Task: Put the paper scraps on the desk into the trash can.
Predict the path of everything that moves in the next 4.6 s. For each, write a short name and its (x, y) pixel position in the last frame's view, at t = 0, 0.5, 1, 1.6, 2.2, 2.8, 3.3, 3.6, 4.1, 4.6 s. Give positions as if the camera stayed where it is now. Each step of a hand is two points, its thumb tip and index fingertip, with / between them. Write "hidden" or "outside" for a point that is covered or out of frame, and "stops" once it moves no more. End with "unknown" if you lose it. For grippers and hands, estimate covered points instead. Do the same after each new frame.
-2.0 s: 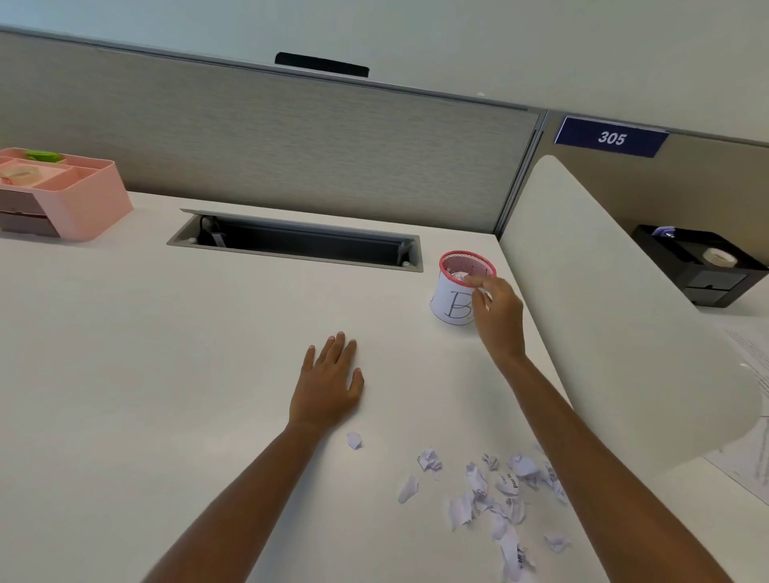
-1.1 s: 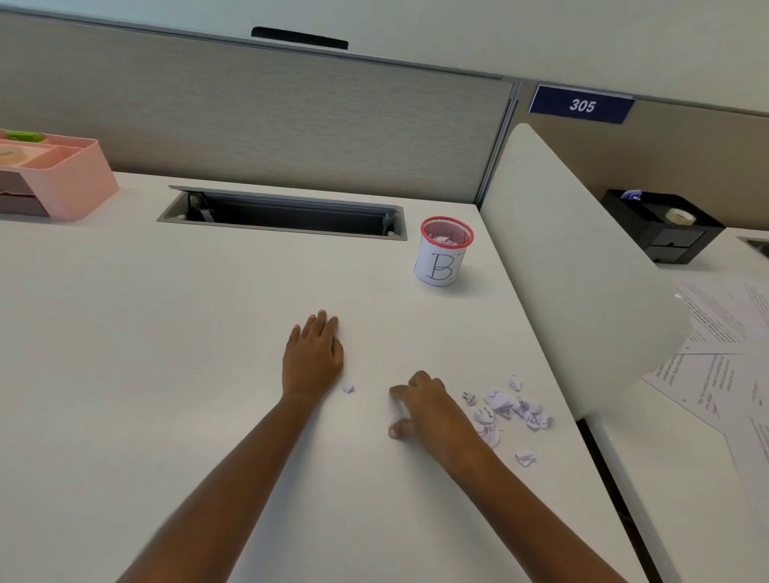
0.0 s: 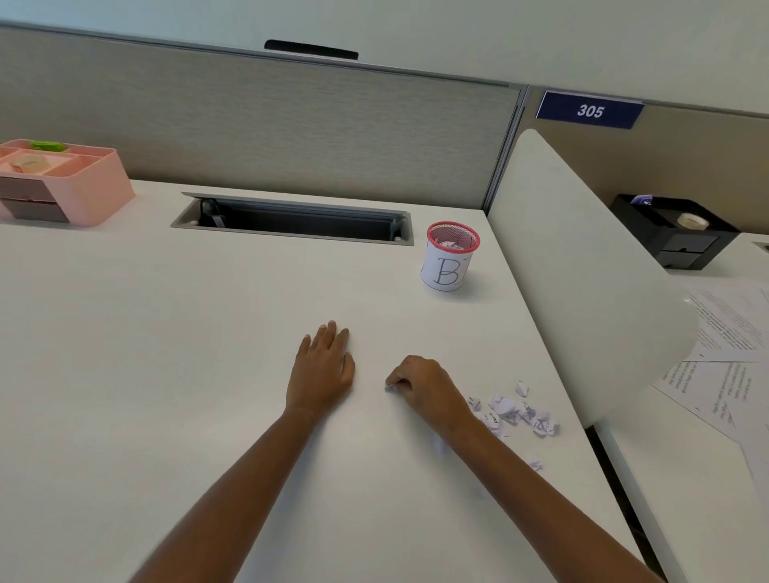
small crumpled paper scrap: (390, 387) (463, 273) (458, 230) hidden hidden hidden hidden hidden hidden hidden
bunch of crumpled paper scraps: (521, 412) (521, 412) (521, 412) (521, 412) (521, 412) (521, 412) (521, 412) (522, 414) (509, 396) (480, 377)
left hand: (343, 350)/(342, 323) (369, 329)/(361, 302) (371, 328)/(363, 300) (372, 328)/(362, 300) (372, 328)/(362, 300) (372, 328)/(362, 300) (366, 336)/(371, 317) (371, 343)/(371, 320) (373, 351)/(373, 330) (376, 336)/(373, 313)
right hand: (397, 381)/(388, 381) (457, 271)/(449, 267) (457, 233)/(448, 226) (467, 287)/(467, 280) (479, 262)/(478, 263) (493, 275)/(485, 271) (528, 371)/(521, 365) (511, 420)/(522, 387) (513, 405)/(520, 373) (482, 377)/(476, 367)

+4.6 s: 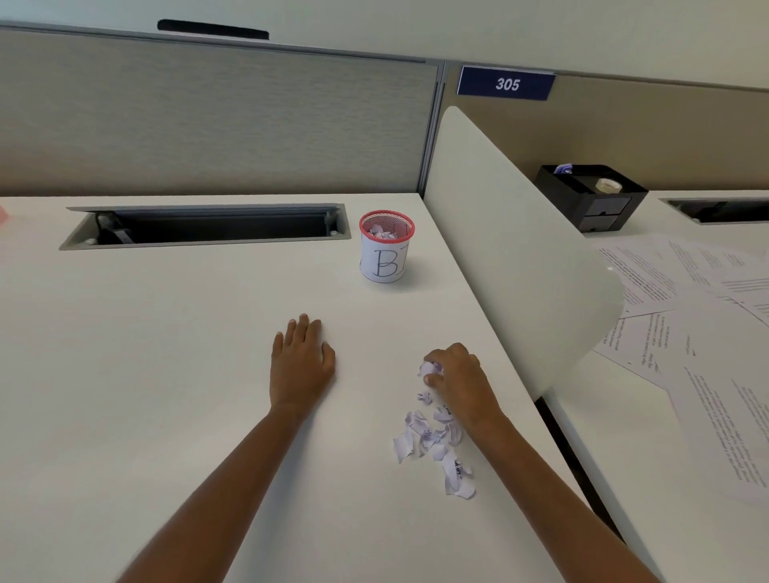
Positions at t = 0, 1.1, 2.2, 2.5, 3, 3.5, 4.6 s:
bunch of crumpled paper scraps: (430, 369) (384, 228) hidden hidden hidden hidden hidden
bunch of inked paper scraps: (455, 474) (455, 474) (455, 474) (458, 453) (435, 403) (438, 345) hidden
left hand: (319, 342)/(314, 318) (323, 334)/(316, 309) (327, 358)/(329, 337) (326, 363)/(328, 343) (326, 363)/(328, 343) (328, 345)/(325, 318) (334, 331)/(329, 303)
right hand: (433, 369)/(427, 358) (388, 226)/(384, 213) (445, 442)/(473, 395) (441, 461)/(458, 397) (440, 400)/(433, 411) (440, 350)/(432, 347) (423, 271)/(410, 266)

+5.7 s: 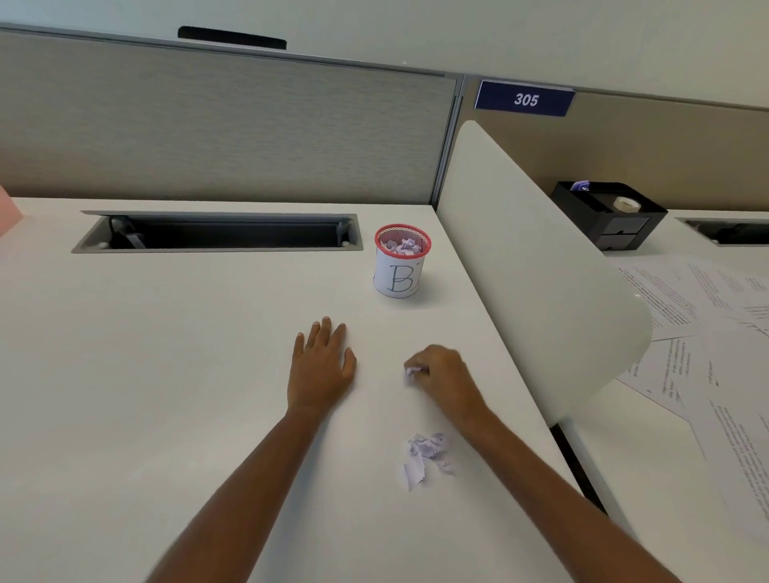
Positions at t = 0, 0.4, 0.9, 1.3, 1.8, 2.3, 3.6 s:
few small crumpled paper scraps: (412, 373) (411, 236) (397, 243) hidden hidden hidden hidden
clump of torn white paper scraps: (424, 457) (424, 457) (424, 457) (424, 457) (411, 465) (414, 464) (396, 239)
left hand: (344, 347)/(339, 320) (344, 347)/(340, 318) (344, 346)/(338, 317) (341, 351)/(338, 323) (334, 372)/(334, 345) (334, 377)/(334, 353) (345, 354)/(342, 322)
right hand: (418, 370)/(406, 372) (424, 230)/(415, 233) (418, 241)/(410, 226) (416, 374)/(432, 351) (397, 483)/(389, 436) (426, 462)/(408, 459) (402, 226)/(393, 219)

